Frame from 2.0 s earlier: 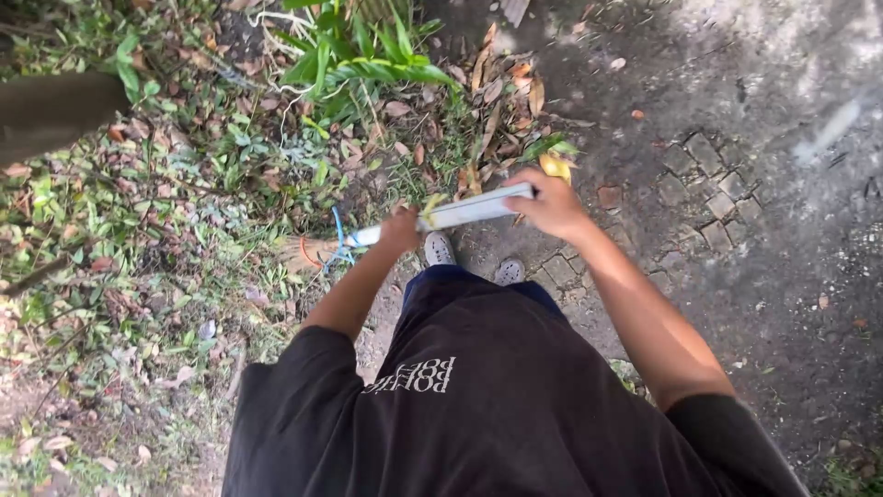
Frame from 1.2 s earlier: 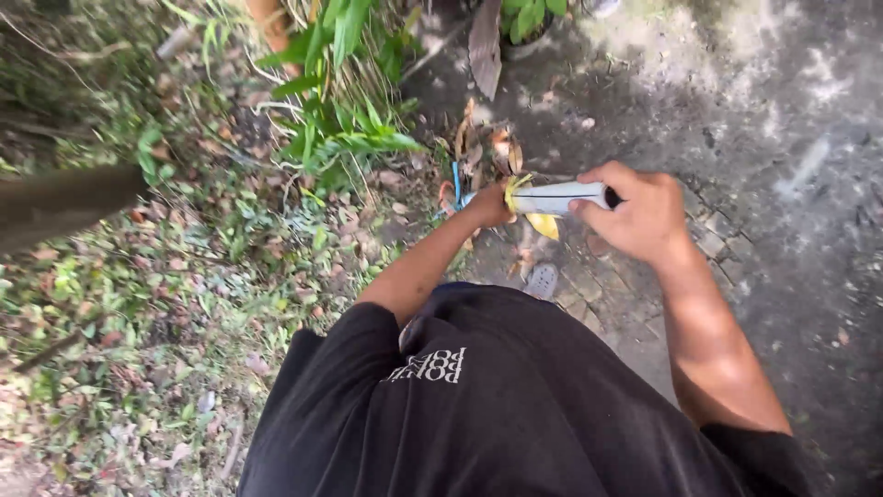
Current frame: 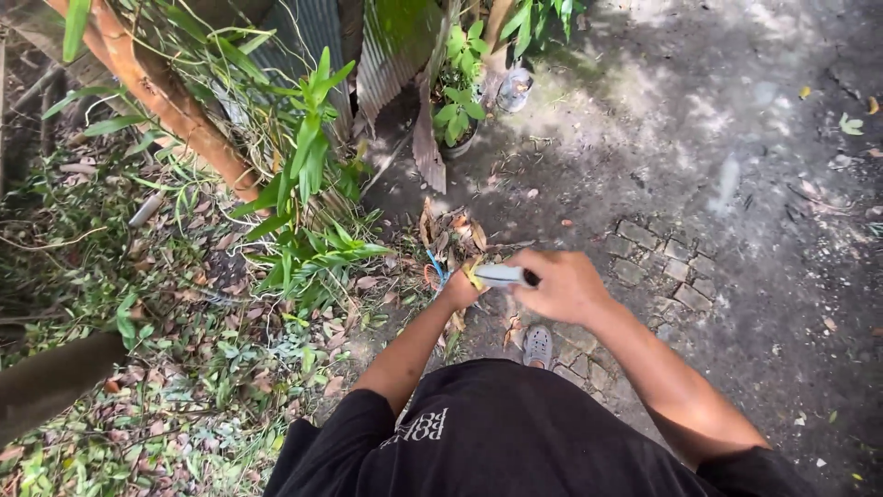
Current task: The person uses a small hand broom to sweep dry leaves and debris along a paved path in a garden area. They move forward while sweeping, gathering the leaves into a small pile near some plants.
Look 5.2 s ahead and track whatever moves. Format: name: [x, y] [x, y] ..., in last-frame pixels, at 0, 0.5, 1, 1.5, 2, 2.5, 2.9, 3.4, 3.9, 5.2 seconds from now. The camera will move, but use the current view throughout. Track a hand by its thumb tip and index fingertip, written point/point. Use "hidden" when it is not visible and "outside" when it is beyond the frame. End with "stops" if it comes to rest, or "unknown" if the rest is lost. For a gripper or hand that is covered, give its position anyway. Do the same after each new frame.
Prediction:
stick broom with white pipe handle: [480, 276] [396, 343] [399, 342] [492, 258] [412, 349] [476, 284] [539, 241] [508, 312] [564, 226] outside
left hand: [493, 285]/[481, 262] [409, 361]/[392, 341] [423, 348]/[403, 331] [508, 274]/[491, 252] [433, 368]/[410, 353] [490, 308]/[469, 298] [527, 267]/[524, 252] [511, 336]/[483, 329] [552, 245]/[546, 230] outside
right hand: [510, 289]/[507, 271] [447, 281]/[443, 265] [438, 328]/[437, 304] [542, 259]/[541, 231] [451, 306]/[446, 293] [515, 266]/[511, 244] [610, 216]/[606, 198] [572, 263]/[557, 256] [644, 194]/[636, 179] outside

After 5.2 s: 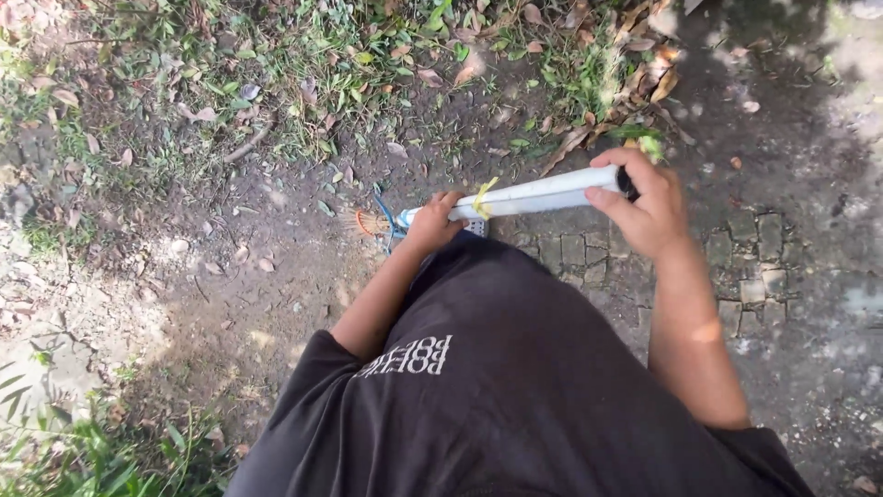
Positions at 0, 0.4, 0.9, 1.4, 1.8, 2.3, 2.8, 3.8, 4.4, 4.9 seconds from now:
stick broom with white pipe handle: [481, 206] [468, 271] [366, 247] [310, 221] [362, 147] [506, 47] outside outside outside outside
left hand: [466, 224]/[464, 197] [451, 276]/[452, 250] [373, 256]/[378, 233] [323, 236]/[327, 215] [368, 172]/[376, 152] [494, 86]/[505, 73] [615, 36]/[633, 20] [560, 5]/outside [436, 0]/outside [556, 10]/[580, 5]
right hand: [583, 189]/[591, 163] [568, 291]/[579, 265] [417, 263]/[438, 240] [337, 228]/[363, 210] [395, 135]/[412, 117] [575, 22]/[592, 13] outside outside outside outside

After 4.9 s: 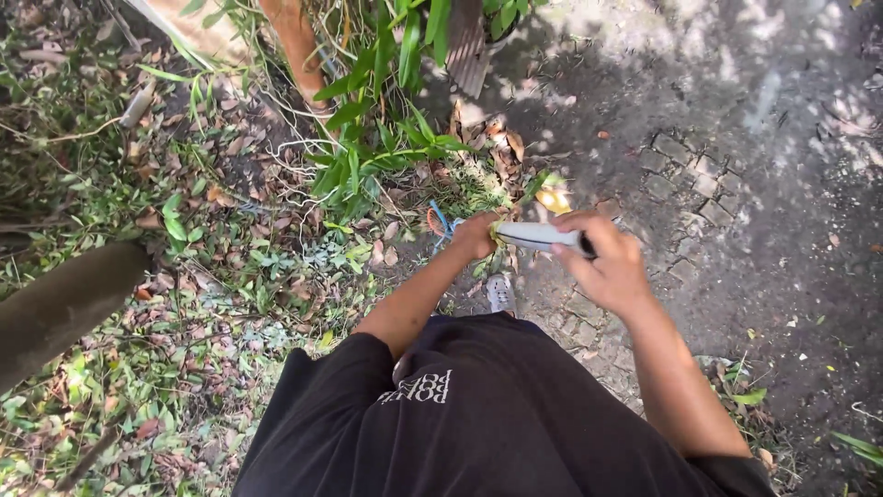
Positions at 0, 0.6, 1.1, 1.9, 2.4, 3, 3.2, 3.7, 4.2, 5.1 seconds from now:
stick broom with white pipe handle: [501, 232] [418, 293] [511, 224] [471, 243] [508, 254] [498, 247] [554, 203] [545, 202] [549, 166] [529, 178]
left hand: [496, 242]/[501, 222] [414, 306]/[412, 296] [499, 237]/[507, 217] [468, 255]/[464, 242] [496, 277]/[492, 248] [490, 267]/[485, 250] [525, 227]/[526, 204] [525, 234]/[508, 221] [532, 166]/[517, 168] [509, 202]/[504, 182]
right hand: [556, 245]/[561, 233] [471, 276]/[467, 264] [554, 246]/[558, 231] [524, 237]/[525, 224] [608, 238]/[613, 223] [562, 238]/[565, 224] [633, 199]/[635, 193] [652, 135]/[646, 124] [627, 149]/[625, 135] [606, 158]/[604, 144]

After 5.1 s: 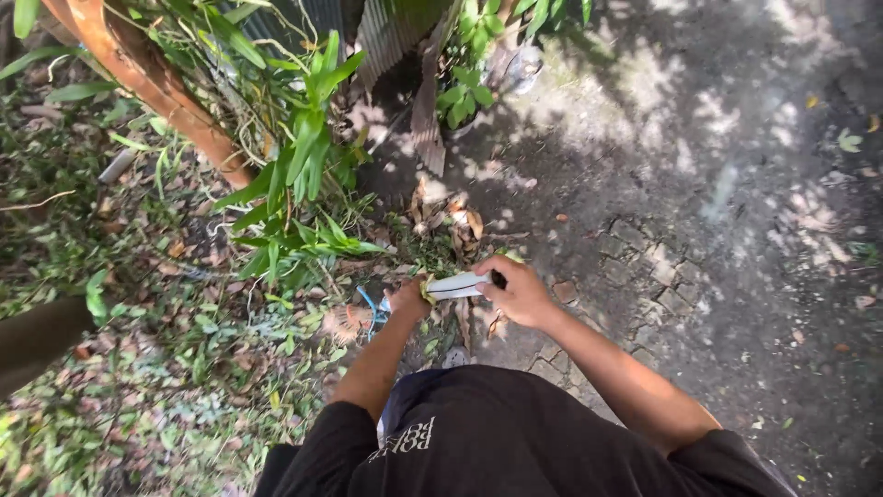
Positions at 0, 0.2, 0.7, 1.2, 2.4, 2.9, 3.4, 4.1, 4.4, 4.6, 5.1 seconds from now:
stick broom with white pipe handle: [429, 290] [460, 273] [479, 356] [373, 443] outside outside outside [317, 469] [410, 372] [460, 337] [423, 364]
left hand: [424, 303]/[424, 280] [456, 281]/[454, 258] [473, 359]/[467, 330] [392, 438]/[398, 407] outside outside outside [328, 461]/[327, 437] [421, 362]/[419, 341] [452, 339]/[448, 312] [416, 374]/[406, 358]
right hand: [477, 291]/[477, 276] [509, 300]/[510, 290] [563, 387]/[571, 371] [369, 494]/[375, 479] outside outside outside outside/[352, 469] [430, 418]/[440, 394] [525, 348]/[533, 325] [481, 357]/[483, 334]

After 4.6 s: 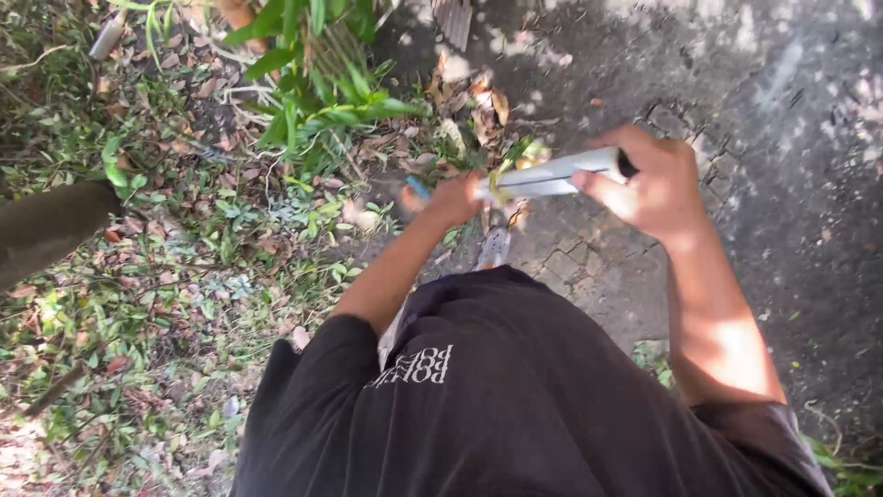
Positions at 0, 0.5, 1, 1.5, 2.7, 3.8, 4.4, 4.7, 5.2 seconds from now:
stick broom with white pipe handle: [497, 186] [452, 227] [590, 114] [449, 202] [487, 82] [585, 108] [522, 212] [478, 253] [539, 180]
left hand: [482, 201]/[479, 176] [441, 246]/[431, 232] [541, 147]/[546, 135] [429, 225]/[424, 212] [469, 115]/[473, 103] [557, 135]/[556, 120] [507, 236]/[486, 226] [464, 268]/[451, 256] [521, 187]/[520, 159]
right hand: [578, 174]/[590, 147] [519, 205]/[521, 184] [713, 68]/[733, 46] [522, 187]/[513, 167] [556, 38]/[562, 11] [686, 95]/[699, 80] [620, 153]/[605, 140] [550, 226]/[538, 214] [615, 205]/[616, 176]

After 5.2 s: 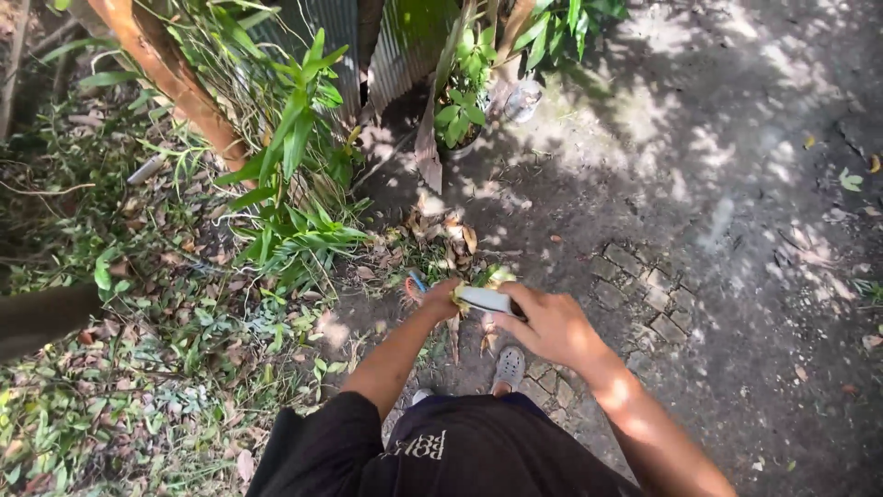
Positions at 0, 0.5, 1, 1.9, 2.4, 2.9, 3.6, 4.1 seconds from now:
stick broom with white pipe handle: [462, 295] [414, 365] [476, 276] [505, 244] [516, 212] [525, 225] [492, 274] [452, 341]
left hand: [462, 304]/[462, 279] [413, 384]/[404, 375] [478, 293]/[462, 281] [501, 271]/[484, 258] [509, 249]/[483, 242] [522, 251]/[504, 238] [490, 304]/[475, 285] [459, 349]/[451, 331]
right hand: [495, 316]/[500, 292] [464, 335]/[466, 310] [526, 254]/[525, 234] [559, 194]/[549, 182] [586, 129]/[577, 110] [591, 172]/[579, 158] [549, 234]/[542, 218] [482, 319]/[478, 295]

